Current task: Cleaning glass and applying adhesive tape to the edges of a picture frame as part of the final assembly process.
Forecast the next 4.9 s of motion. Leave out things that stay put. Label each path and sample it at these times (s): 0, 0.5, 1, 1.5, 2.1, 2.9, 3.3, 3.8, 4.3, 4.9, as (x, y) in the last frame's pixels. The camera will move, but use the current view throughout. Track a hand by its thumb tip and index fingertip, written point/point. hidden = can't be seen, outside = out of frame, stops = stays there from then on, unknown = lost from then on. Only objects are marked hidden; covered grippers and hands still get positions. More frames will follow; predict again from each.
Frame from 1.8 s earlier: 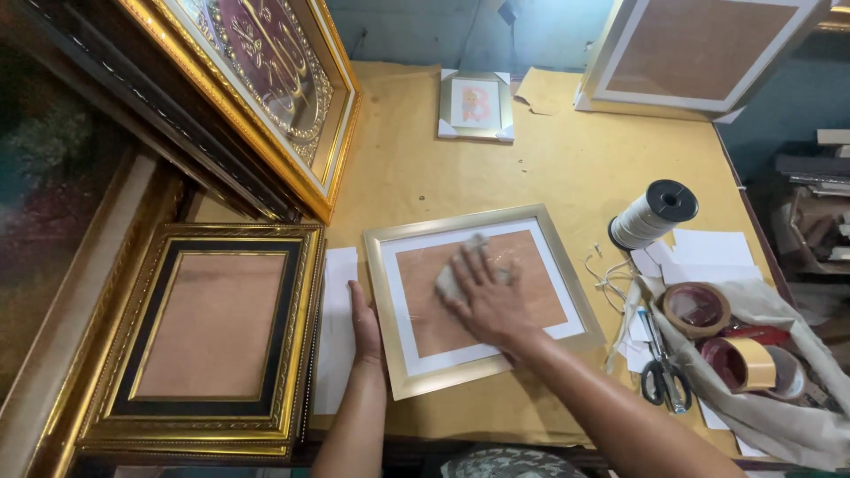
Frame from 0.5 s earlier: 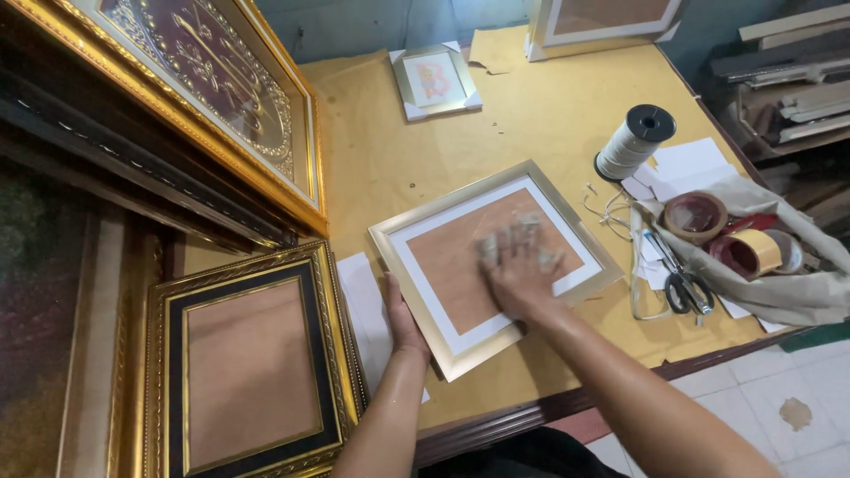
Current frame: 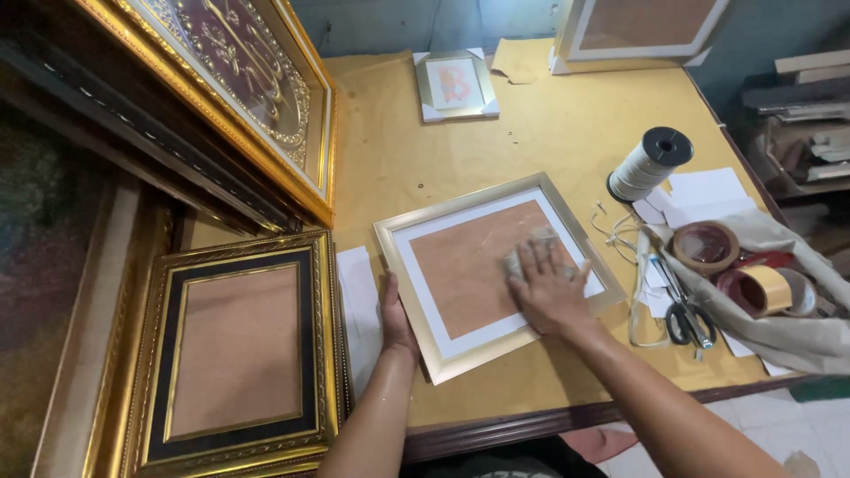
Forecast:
light gold picture frame with white mat: (494, 274) (506, 268) (521, 263) (521, 266) stops
grey wiping cloth: (537, 259) (457, 277) (509, 205) (487, 272) (564, 233) (537, 249) (529, 222) (489, 259) (475, 215) (469, 211)
left hand: (394, 263)/(402, 258) (394, 268)/(416, 259) (417, 261)/(439, 251) (426, 261)/(446, 258) (426, 265)/(442, 260) (422, 266)/(448, 259) (415, 270)/(435, 262) (421, 263)/(443, 259) (417, 269)/(433, 261) (418, 262)/(428, 257)
right hand: (511, 276)/(519, 245) (443, 316)/(435, 273) (488, 217)/(491, 190) (474, 302)/(467, 262) (540, 255)/(548, 224) (511, 273)/(517, 240) (508, 245)/(509, 213) (470, 297)/(471, 256) (454, 233)/(455, 202) (447, 228)/(446, 201)

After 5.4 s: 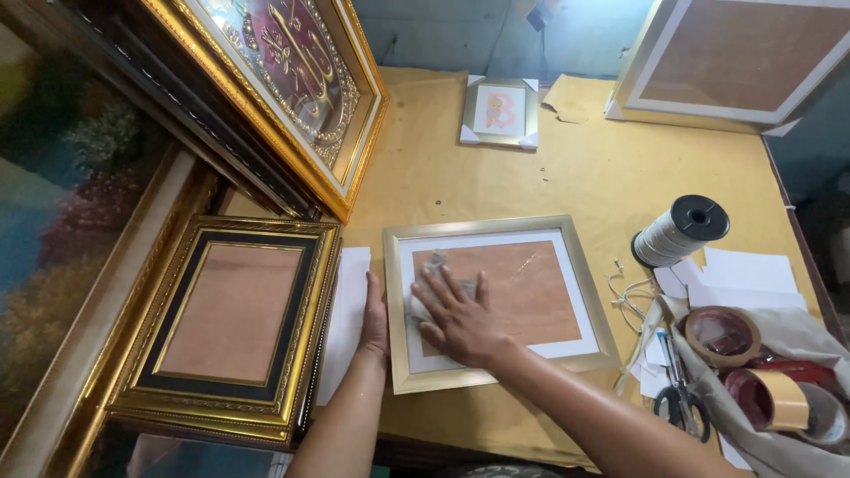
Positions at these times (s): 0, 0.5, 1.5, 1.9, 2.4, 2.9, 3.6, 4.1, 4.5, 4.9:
grey wiping cloth: (433, 288) (562, 271) (515, 302) (555, 295) (482, 313) (565, 248) (494, 224) (492, 279) (462, 347) (597, 322)
left hand: (372, 265)/(411, 264) (404, 282)/(417, 279) (408, 285)/(420, 279) (406, 285)/(416, 279) (405, 284)/(419, 280) (401, 282)/(417, 279) (395, 282)/(414, 286) (399, 281)/(419, 278) stops
right hand: (421, 326)/(413, 287) (530, 285)/(547, 258) (489, 327)/(500, 290) (525, 311)/(536, 276) (454, 348)/(461, 306) (539, 260)/(557, 235) (469, 237)/(481, 211) (459, 298)/(473, 269) (441, 389)/(438, 344) (570, 336)/(582, 308)

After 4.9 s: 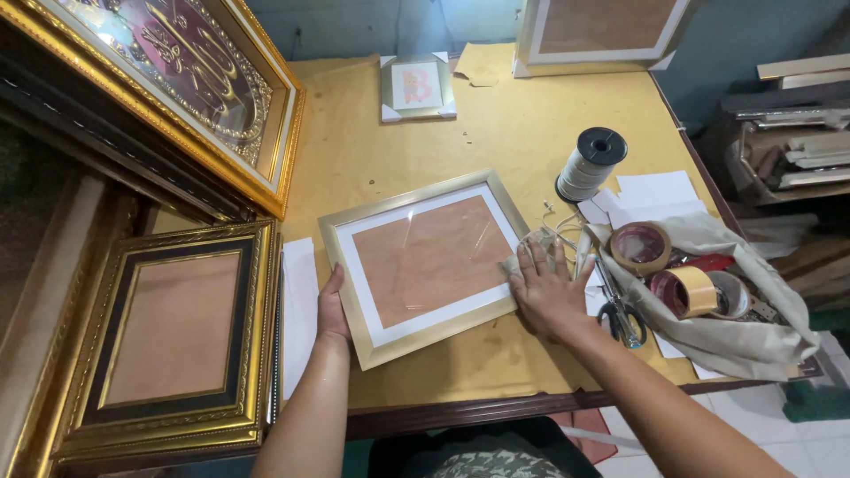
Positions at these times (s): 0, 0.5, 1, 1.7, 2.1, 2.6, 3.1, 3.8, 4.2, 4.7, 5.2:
grey wiping cloth: (534, 258) (368, 250) (491, 180) (489, 182) (491, 178) (489, 180) (439, 239) (349, 228) (487, 210) (491, 255) (571, 233)
left hand: (347, 263)/(361, 255) (336, 255)/(362, 247) (343, 257)/(363, 252) (343, 256)/(362, 254) (344, 256)/(362, 255) (344, 251)/(360, 252) (340, 257)/(363, 254) (329, 255)/(356, 249) (331, 258)/(362, 253) (334, 261)/(359, 257) (353, 268)/(347, 239)
right hand: (512, 275)/(520, 249) (353, 273)/(350, 245) (470, 196)/(478, 172) (468, 200)/(476, 173) (467, 198)/(475, 174) (470, 199)/(476, 174) (428, 267)/(423, 235) (332, 248)/(340, 217) (467, 223)/(483, 198) (480, 260)/(480, 240) (552, 226)/(562, 220)

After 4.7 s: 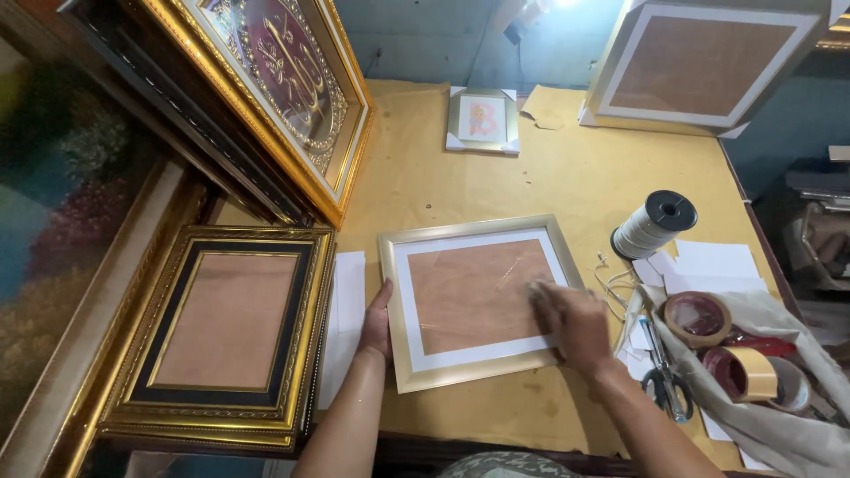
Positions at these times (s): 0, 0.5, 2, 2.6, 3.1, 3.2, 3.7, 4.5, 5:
light gold picture frame with white mat: (485, 297) (497, 297) (508, 264) (513, 267) (526, 264) (524, 263) (528, 261) (532, 263) (516, 261)
grey wiping cloth: (547, 300) (635, 292) (676, 304) stops
left hand: (391, 279)/(412, 278) (413, 291)/(408, 260) (630, 246)/(643, 190) (636, 263)/(627, 231) (645, 265)/(628, 240) (644, 266)/(627, 241) (649, 262)/(630, 234) (681, 262)/(645, 243) (672, 258)/(644, 243)
right hand: (533, 302)/(537, 282) (616, 283)/(623, 277) (684, 247)/(635, 255) (666, 346)/(661, 334) (652, 341)/(651, 320) (642, 339)/(647, 317) (638, 335)/(647, 311) (637, 336)/(640, 297) (667, 307)/(667, 289)

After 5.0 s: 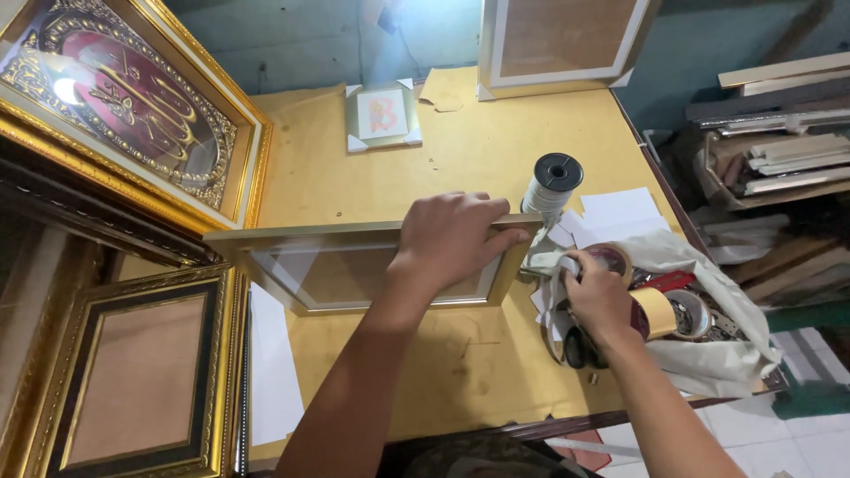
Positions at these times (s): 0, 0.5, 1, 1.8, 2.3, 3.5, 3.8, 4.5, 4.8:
light gold picture frame with white mat: (377, 270) (373, 269) (380, 272) (369, 287) (375, 286) (377, 285) (382, 280) (389, 277) (392, 273)
small white paper corner piece: (571, 264) (582, 273) (569, 231) (565, 228) (537, 235) (535, 231) (565, 223) (538, 230) (528, 225)
left hand: (517, 237)/(499, 225) (518, 219)/(497, 222) (515, 243)/(500, 225) (520, 268)/(507, 232) (516, 241)/(516, 228) (518, 244)/(514, 231) (505, 256)/(510, 225) (515, 189)/(499, 235) (528, 192)/(499, 237)
right hand: (562, 273)/(562, 255) (575, 261)/(580, 256) (585, 221)/(589, 197) (571, 244)/(580, 232) (540, 241)/(548, 234) (536, 241)/(547, 235) (577, 239)/(579, 237) (549, 243)/(555, 240) (538, 235)/(541, 227)

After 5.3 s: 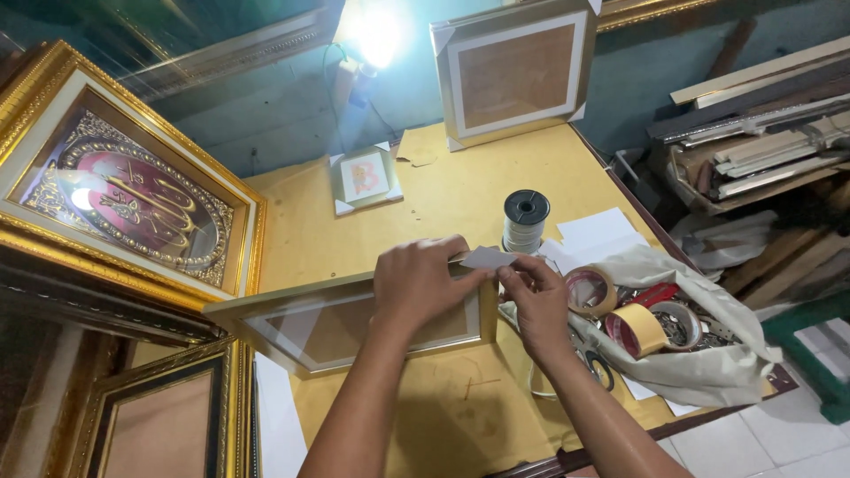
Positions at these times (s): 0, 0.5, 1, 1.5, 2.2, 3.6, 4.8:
small white paper corner piece: (487, 259) (484, 256) (482, 254) (481, 257) (483, 263) (486, 263) (489, 282)
left hand: (483, 276)/(462, 265) (482, 266)/(461, 261) (485, 265)/(463, 257) (485, 265)/(458, 265) (482, 277)/(474, 256) (477, 274)/(486, 258) (482, 292)/(488, 274)
right hand: (502, 268)/(506, 259) (516, 277)/(530, 269) (480, 305)/(506, 258) (487, 298)/(506, 254) (501, 269)/(497, 252) (554, 338)/(548, 318) (575, 314)/(573, 288)

